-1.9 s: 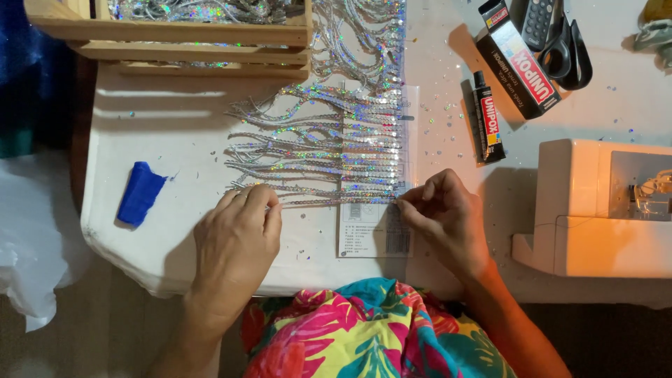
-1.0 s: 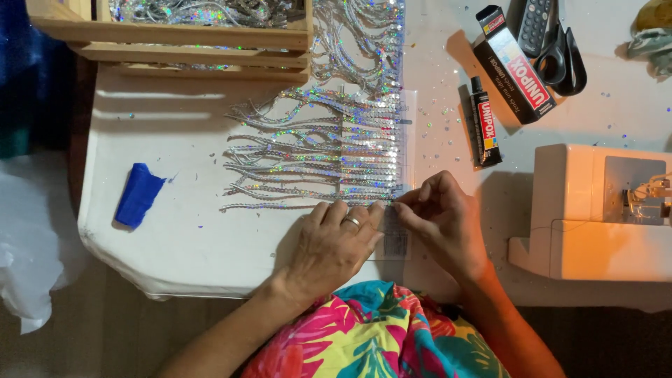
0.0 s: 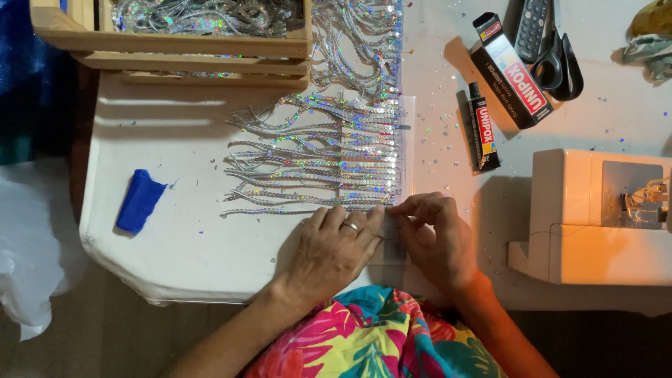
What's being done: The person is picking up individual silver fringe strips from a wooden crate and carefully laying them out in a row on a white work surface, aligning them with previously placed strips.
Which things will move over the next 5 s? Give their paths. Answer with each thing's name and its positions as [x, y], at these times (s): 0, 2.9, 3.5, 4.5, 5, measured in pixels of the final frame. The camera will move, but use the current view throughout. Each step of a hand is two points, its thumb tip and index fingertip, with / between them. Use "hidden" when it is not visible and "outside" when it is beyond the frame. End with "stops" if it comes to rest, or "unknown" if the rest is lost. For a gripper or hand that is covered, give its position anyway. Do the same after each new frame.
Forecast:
silver sequin fringe strip: hidden outside outside [284, 203] [321, 228]
left hand: [381, 237]/[383, 205] outside outside [257, 196]/[264, 195] [304, 224]/[307, 223]
right hand: [399, 214]/[417, 219] [465, 225]/[467, 217] [448, 219]/[450, 209] [406, 244]/[399, 223] [356, 266]/[348, 238]

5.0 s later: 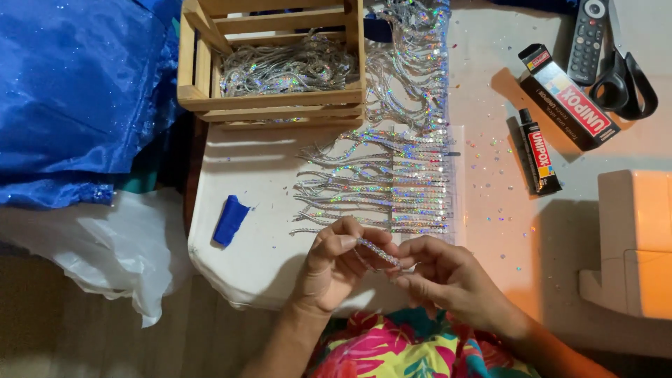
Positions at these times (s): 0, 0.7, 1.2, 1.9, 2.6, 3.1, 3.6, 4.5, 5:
silver sequin fringe strip: [370, 247] [406, 266] [400, 263] [401, 265] [367, 254] [366, 240] stops
left hand: [354, 242]/[357, 241] [413, 268]/[420, 239] [422, 261]/[425, 265] [424, 262]/[427, 270] [390, 247]/[388, 252] [356, 235]/[356, 230] [344, 220]/[340, 214] [439, 270]/[437, 235] [440, 268]/[436, 235]
right hand: [402, 283]/[395, 258] [433, 263]/[432, 256] [447, 263]/[450, 239] [444, 258]/[443, 255] [450, 245]/[456, 250] [449, 239]/[451, 240] [450, 239]/[453, 240] [448, 240]/[450, 240] [463, 241]/[468, 245]

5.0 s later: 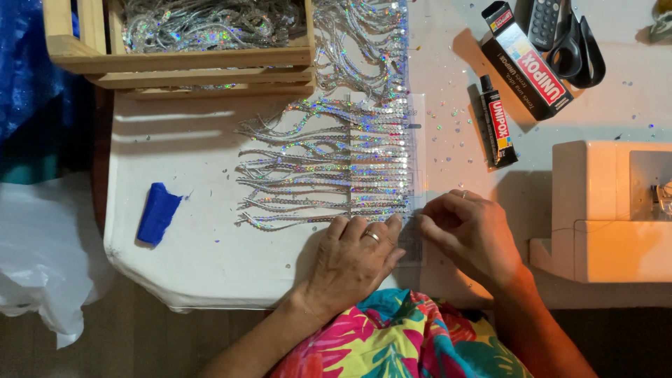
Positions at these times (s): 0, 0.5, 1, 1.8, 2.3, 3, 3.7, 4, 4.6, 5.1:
silver sequin fringe strip: hidden hidden hidden hidden hidden [251, 41] outside outside [365, 250] [373, 251]
left hand: [404, 250]/[399, 215] [399, 248]/[399, 215] [403, 250]/[398, 217] [404, 249]/[399, 218] [395, 246]/[400, 230] [236, 49]/[240, 50] outside outside [359, 257]/[359, 260] [368, 256]/[369, 258]
right hand: [426, 219]/[431, 222] [436, 227]/[437, 222] [428, 227]/[436, 230] [431, 232]/[429, 226] [468, 228]/[484, 218] [473, 217]/[467, 227] [477, 216]/[469, 228] [471, 218]/[465, 222] [415, 262]/[404, 245] [410, 248]/[402, 250]

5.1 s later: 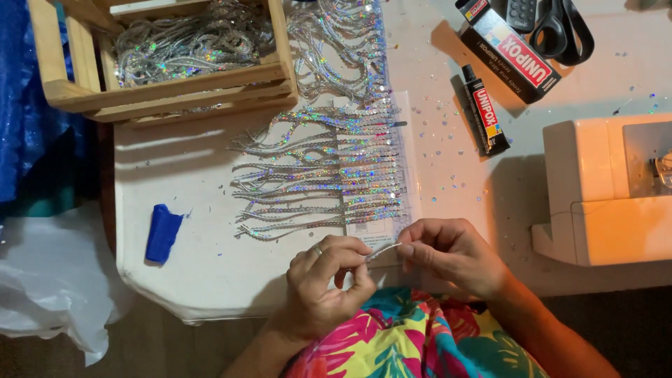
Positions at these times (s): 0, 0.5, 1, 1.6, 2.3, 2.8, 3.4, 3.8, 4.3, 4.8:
silver sequin fringe strip: [372, 255] [381, 232] [394, 221] [394, 221] [394, 219] [340, 229] [315, 226] [312, 231] stops
left hand: [361, 262]/[359, 264] [374, 229]/[372, 233] [384, 224]/[383, 228] [383, 229]/[390, 222] [381, 228]/[388, 225] [330, 227]/[330, 231] [257, 221]/[259, 224] [147, 152]/[156, 140] [222, 59]/[230, 60] [236, 67]/[240, 63]
right hand: [406, 249]/[399, 251] [407, 226]/[411, 224] [411, 219]/[415, 219] [433, 227]/[438, 230] [423, 232]/[425, 239] [425, 234]/[427, 239] [427, 232]/[423, 242] [428, 232]/[429, 239] [436, 229]/[435, 239] [434, 228]/[435, 240]

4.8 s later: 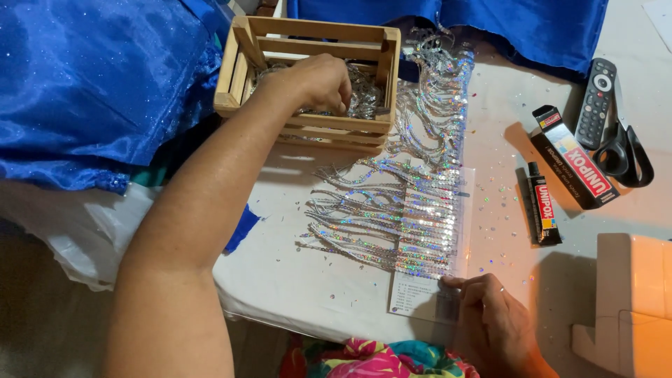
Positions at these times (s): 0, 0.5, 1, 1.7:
silver sequin fringe strip: [346, 108] [336, 80] [189, 179] [326, 303]
left hand: [342, 116]/[345, 113] [334, 76]/[337, 73] [83, 186]/[121, 140] [407, 312]/[417, 309]

